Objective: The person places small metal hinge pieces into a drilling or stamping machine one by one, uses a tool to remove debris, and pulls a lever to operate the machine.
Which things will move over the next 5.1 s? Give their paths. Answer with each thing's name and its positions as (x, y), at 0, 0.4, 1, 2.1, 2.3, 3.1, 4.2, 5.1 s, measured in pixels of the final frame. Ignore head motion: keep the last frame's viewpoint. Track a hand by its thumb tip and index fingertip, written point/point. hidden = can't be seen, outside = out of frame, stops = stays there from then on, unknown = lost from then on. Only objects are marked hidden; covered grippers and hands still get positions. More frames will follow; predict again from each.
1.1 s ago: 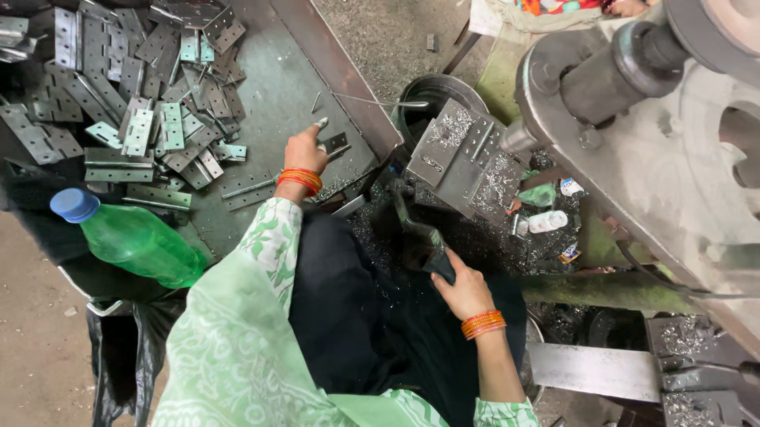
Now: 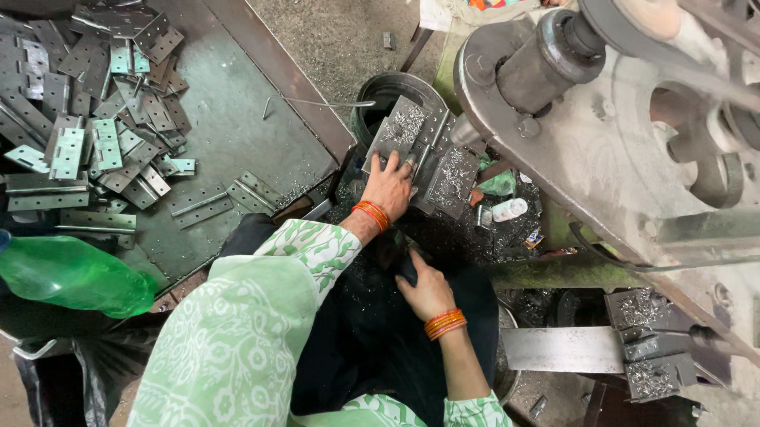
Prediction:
metal hinge: (423, 160) (425, 157) (427, 147) (431, 148) (433, 144) (427, 161) (400, 198) (403, 177)
bent metal lever with dark grip: (405, 253) (398, 262) (405, 258) (395, 270) (405, 257) (409, 256) (419, 228) (396, 245)
left hand: (405, 189)/(404, 178) (407, 191)/(409, 179) (411, 174)/(412, 165) (415, 172)/(417, 161) (417, 172)/(417, 162) (413, 191)/(411, 180) (390, 206)/(395, 188) (393, 206)/(395, 190)
right hand: (398, 281)/(415, 250) (388, 297)/(410, 260) (393, 286)/(412, 252) (380, 300)/(401, 266) (394, 292)/(414, 256) (404, 283)/(419, 251) (420, 244)/(434, 219) (394, 267)/(406, 236)

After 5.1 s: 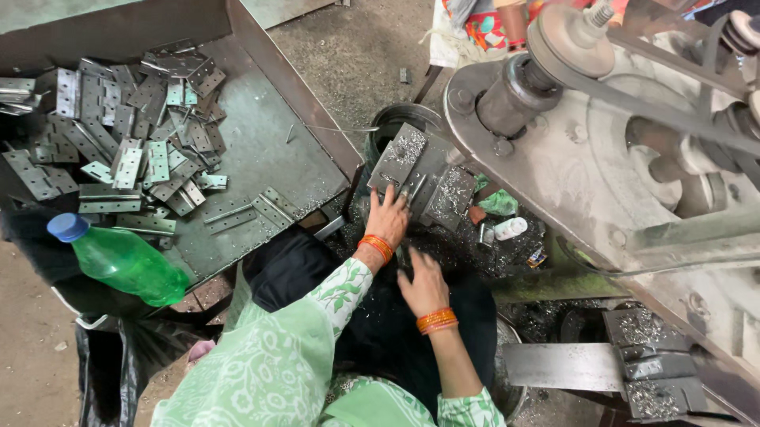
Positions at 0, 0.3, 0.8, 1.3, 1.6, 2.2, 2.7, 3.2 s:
metal hinge: (414, 192) (420, 184) (427, 174) (430, 173) (434, 164) (437, 163) (339, 182) (298, 194)
bent metal lever with dark grip: (405, 251) (401, 265) (407, 262) (404, 269) (396, 272) (398, 275) (408, 257) (408, 253)
left hand: (404, 217)/(408, 203) (408, 206)/(412, 190) (414, 195)/(418, 182) (418, 193)/(421, 181) (420, 185)/(426, 170) (425, 187)/(427, 176) (342, 194)/(342, 181) (291, 205)/(302, 194)
right hand: (402, 272)/(414, 244) (390, 300)/(414, 267) (400, 289)/(420, 260) (393, 295)/(414, 265) (384, 305)/(407, 274) (386, 306)/(408, 275) (402, 290)/(422, 260) (406, 286)/(423, 257)

